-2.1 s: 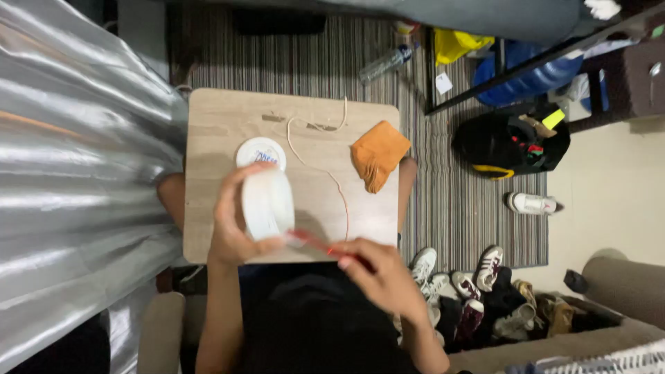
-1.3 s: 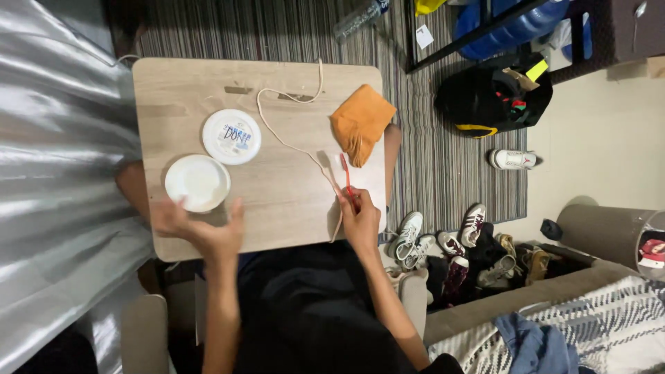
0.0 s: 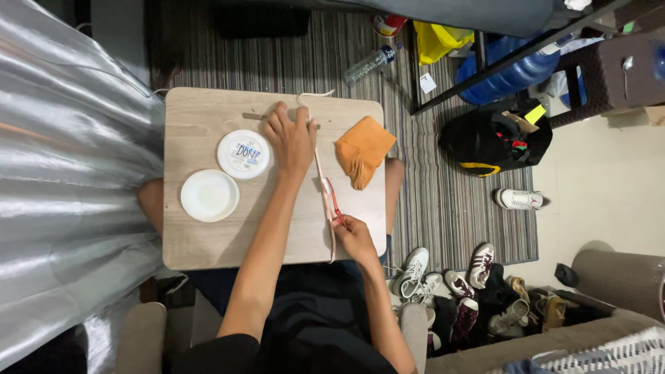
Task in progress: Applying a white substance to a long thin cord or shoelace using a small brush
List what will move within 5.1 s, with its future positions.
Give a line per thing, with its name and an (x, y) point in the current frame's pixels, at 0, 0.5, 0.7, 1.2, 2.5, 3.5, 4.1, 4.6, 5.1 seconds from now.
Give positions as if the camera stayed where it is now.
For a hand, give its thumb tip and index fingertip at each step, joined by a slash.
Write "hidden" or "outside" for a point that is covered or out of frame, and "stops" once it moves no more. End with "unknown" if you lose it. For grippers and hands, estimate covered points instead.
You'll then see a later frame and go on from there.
red toothbrush: (335, 203) (340, 201) (344, 204) (367, 200) (341, 231) (334, 235) stops
pale pink shoelace: (316, 156) (322, 175) (322, 175) (318, 176) (308, 176) stops
left hand: (315, 123)/(304, 121) (308, 126)/(302, 118) (313, 203)/(308, 188) (328, 223)/(321, 189) (328, 248)/(315, 198) (326, 245)/(308, 189) (328, 247)/(314, 192) (329, 246)/(312, 187) (331, 245)/(311, 185)
right hand: (335, 225)/(330, 226) (336, 220)/(332, 221) (336, 223)/(333, 222) (366, 217)/(354, 223) (349, 247)/(344, 245) (345, 251)/(340, 252) stops

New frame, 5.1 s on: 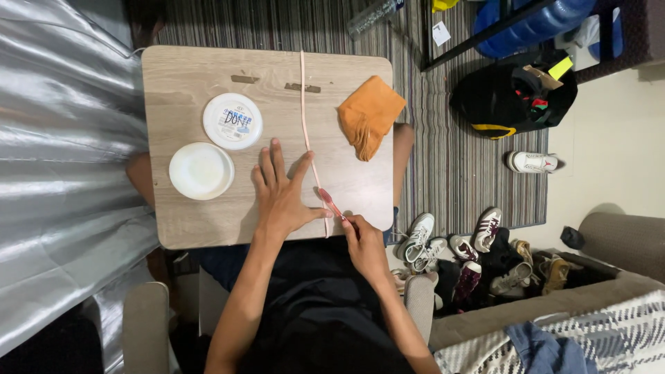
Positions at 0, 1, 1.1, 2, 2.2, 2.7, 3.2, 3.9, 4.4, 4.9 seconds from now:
red toothbrush: (334, 207) (327, 199) (326, 195) (321, 190) (325, 202) (322, 194) (323, 188) (324, 193) (325, 190) (324, 181)
right hand: (345, 222)/(342, 224) (338, 216)/(341, 215) (337, 212)/(339, 213) (331, 207)/(336, 210) (334, 218)/(338, 221) (330, 210)/(333, 216) (333, 205)/(335, 213) (335, 210)/(336, 215) (336, 208)/(338, 212) (334, 197)/(338, 203)

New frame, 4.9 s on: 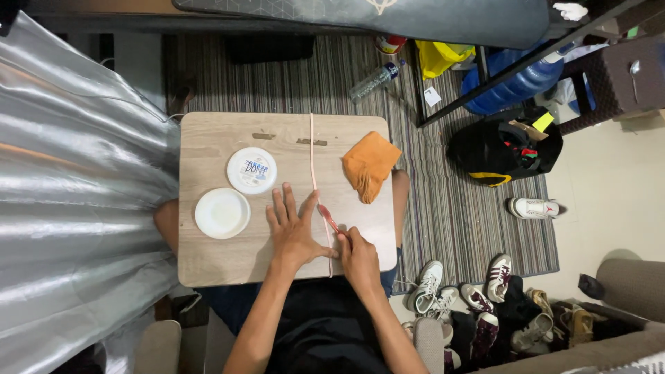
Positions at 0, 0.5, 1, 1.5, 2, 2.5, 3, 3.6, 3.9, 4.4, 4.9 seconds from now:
red toothbrush: (331, 221) (330, 226) (331, 232) (331, 234) (333, 237) (334, 236) (331, 233) (332, 236) (329, 223) (328, 226) (331, 231)
right hand: (341, 236)/(344, 242) (340, 240)/(343, 245) (342, 246)/(344, 253) (341, 248)/(344, 254) (341, 251)/(344, 258) (342, 249)/(347, 257) (342, 249)/(345, 257) (341, 252)/(346, 259) (339, 238)/(344, 247) (338, 240)/(343, 249) (341, 247)/(346, 256)

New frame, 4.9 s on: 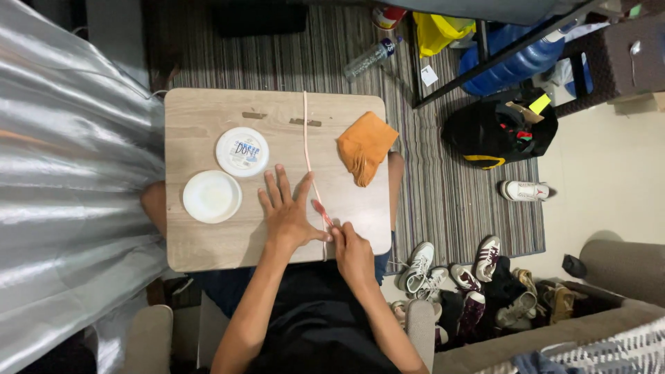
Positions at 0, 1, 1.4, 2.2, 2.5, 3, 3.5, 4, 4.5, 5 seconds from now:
red toothbrush: (325, 216) (331, 222) (329, 218) (332, 222) (334, 234) (330, 225) (329, 223) (327, 223) (333, 230) (331, 231)
left hand: (330, 243)/(309, 173) (331, 243)/(309, 173) (331, 243)/(311, 172) (331, 243)/(311, 173) (331, 245)/(310, 175) (328, 248)/(318, 188) (327, 248)/(319, 191) (328, 249)/(317, 188) stops
right hand: (335, 231)/(341, 240) (339, 239)/(344, 246) (337, 233)/(343, 241) (341, 237)/(347, 246) (342, 249)/(348, 259) (337, 240)/(343, 248) (338, 239)/(344, 246) (339, 239)/(343, 234) (342, 247)/(343, 247) (343, 250)/(343, 248)

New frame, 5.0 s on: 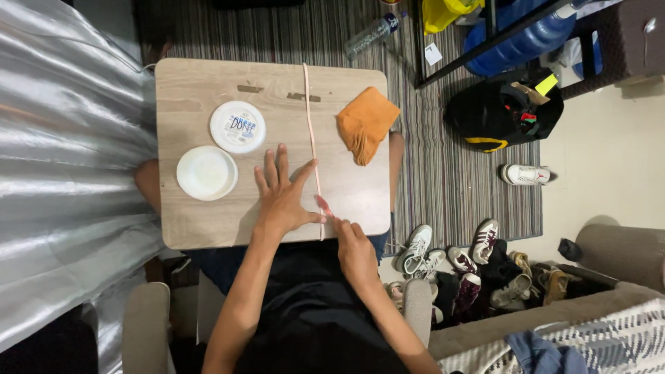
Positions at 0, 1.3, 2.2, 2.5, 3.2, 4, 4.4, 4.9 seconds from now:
red toothbrush: (327, 210) (324, 194) (324, 202) (323, 197) (324, 199) (322, 185) (323, 194) (324, 196)
right hand: (339, 229)/(339, 227) (333, 212)/(333, 210) (332, 223)/(333, 219) (332, 218)/(332, 213) (332, 220)/(332, 215) (329, 204)/(331, 199) (332, 216)/(333, 211) (332, 217)/(333, 214)

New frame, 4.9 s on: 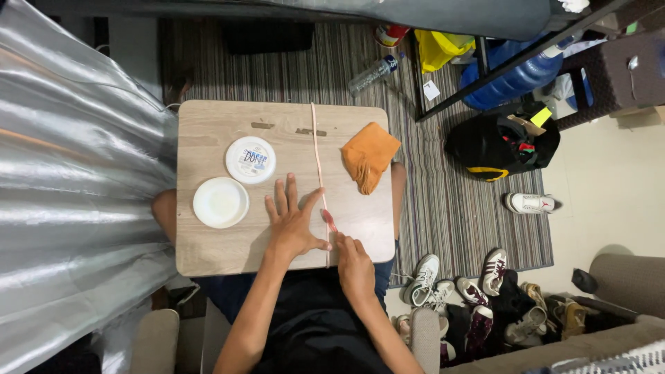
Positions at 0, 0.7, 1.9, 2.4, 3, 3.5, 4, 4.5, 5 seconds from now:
white round tub: (221, 203) (221, 203) (221, 203) (221, 203) (221, 203) (229, 203) (252, 213) (257, 214) (222, 214)
red toothbrush: (331, 223) (355, 226) hidden hidden (442, 212) (291, 223) (282, 215) (277, 232) (348, 210)
right hand: (339, 244)/(340, 241) (350, 239)/(353, 230) unknown

